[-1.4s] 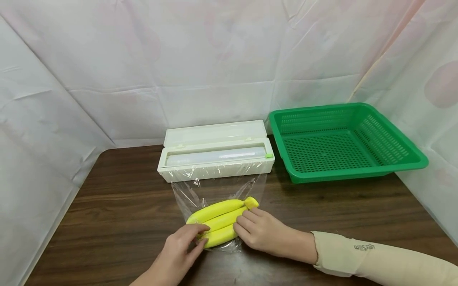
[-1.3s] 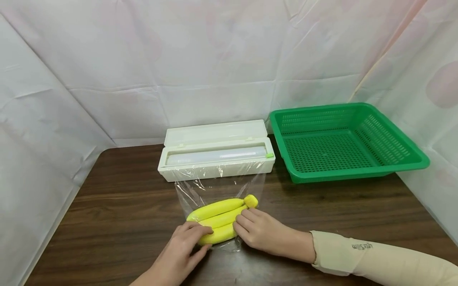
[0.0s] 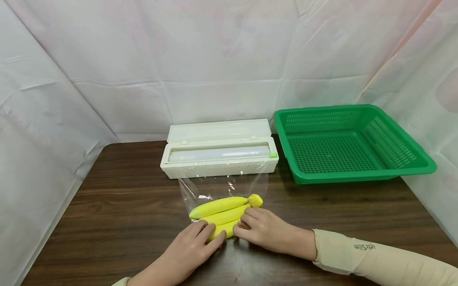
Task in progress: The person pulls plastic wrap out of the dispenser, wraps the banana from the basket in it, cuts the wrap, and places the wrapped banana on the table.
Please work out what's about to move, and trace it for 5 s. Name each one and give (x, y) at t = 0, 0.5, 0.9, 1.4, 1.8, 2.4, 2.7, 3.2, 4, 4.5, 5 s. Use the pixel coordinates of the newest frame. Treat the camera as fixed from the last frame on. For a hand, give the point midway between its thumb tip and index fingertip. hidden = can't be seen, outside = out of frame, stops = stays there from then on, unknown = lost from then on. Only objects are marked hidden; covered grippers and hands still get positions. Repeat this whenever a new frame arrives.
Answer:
yellow banana bunch: (224, 216) (226, 211) (224, 209) (220, 202) (218, 198) (219, 190) (220, 188) (220, 186) (223, 183) stops
clear plastic wrap sheet: (223, 197) (224, 194) (224, 190) (221, 187) (219, 185) (220, 183) (221, 182) (221, 179) stops
left hand: (217, 238) (218, 233) (213, 221) (206, 203) (206, 193) (208, 177) (207, 173) (207, 173) (219, 181) (218, 177) (217, 177)
right hand: (237, 228) (239, 218) (235, 208) (228, 193) (228, 186) (230, 179) (228, 177) (228, 174) (228, 172) (229, 178) (229, 178)

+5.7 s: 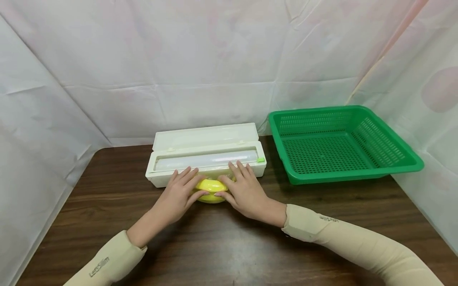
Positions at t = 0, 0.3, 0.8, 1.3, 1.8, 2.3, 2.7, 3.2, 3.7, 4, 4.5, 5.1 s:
clear plastic wrap sheet: (211, 184) (211, 185) (220, 186) stops
small green slide cutter: (260, 160) (260, 160) (260, 160) (260, 160) (260, 160) (260, 160) (264, 162) (263, 161) (261, 162) (260, 162) (257, 163) (250, 164)
left hand: (205, 187) (202, 186) (208, 179) (212, 176) (213, 175) (237, 160) (255, 162) (257, 163) (253, 163) (252, 164) (250, 164) (243, 165)
right hand: (217, 187) (219, 188) (245, 168) (257, 160) stops

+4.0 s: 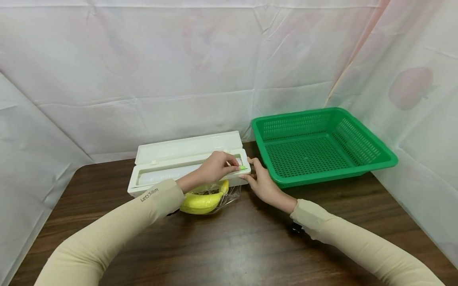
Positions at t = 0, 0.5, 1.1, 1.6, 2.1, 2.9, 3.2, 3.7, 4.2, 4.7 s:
small green slide cutter: (242, 168) (240, 168) (233, 169) (227, 170) (224, 171) (224, 170) (223, 170) (214, 172) (205, 173) (199, 174)
left hand: (239, 170) (236, 171) (230, 172) (223, 173) (220, 174) (220, 174) (219, 174) (211, 176) (201, 178) (195, 179)

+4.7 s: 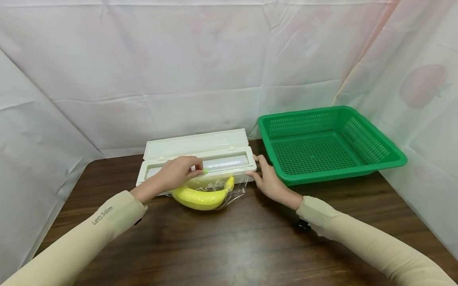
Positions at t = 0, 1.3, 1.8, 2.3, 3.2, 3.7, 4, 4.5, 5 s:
small green slide cutter: (205, 171) (197, 172) (191, 173) (183, 174) (168, 176) (150, 178) (149, 178) (141, 179) (142, 178)
left hand: (201, 175) (193, 176) (186, 178) (178, 178) (162, 180) (146, 183) (142, 183) (131, 183) (136, 183)

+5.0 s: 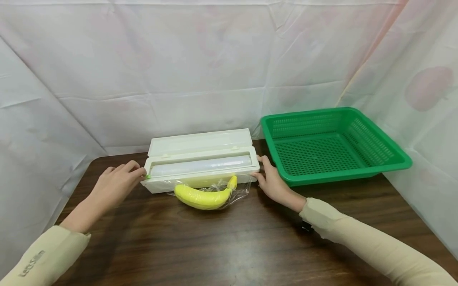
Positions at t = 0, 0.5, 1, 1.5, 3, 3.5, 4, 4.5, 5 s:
yellow banana bunch: (205, 198) (205, 198) (205, 198) (208, 200) (213, 215) stops
clear plastic wrap sheet: (211, 191) (211, 191) (211, 191) (210, 195) (214, 211) stops
left hand: (140, 181) (146, 179) (159, 182) (170, 182) (197, 233) (210, 223) (214, 227) (213, 230) (223, 228)
right hand: (252, 166) (253, 165) (254, 167) (240, 184) (237, 211) (231, 203) (230, 215) (224, 217) (223, 216)

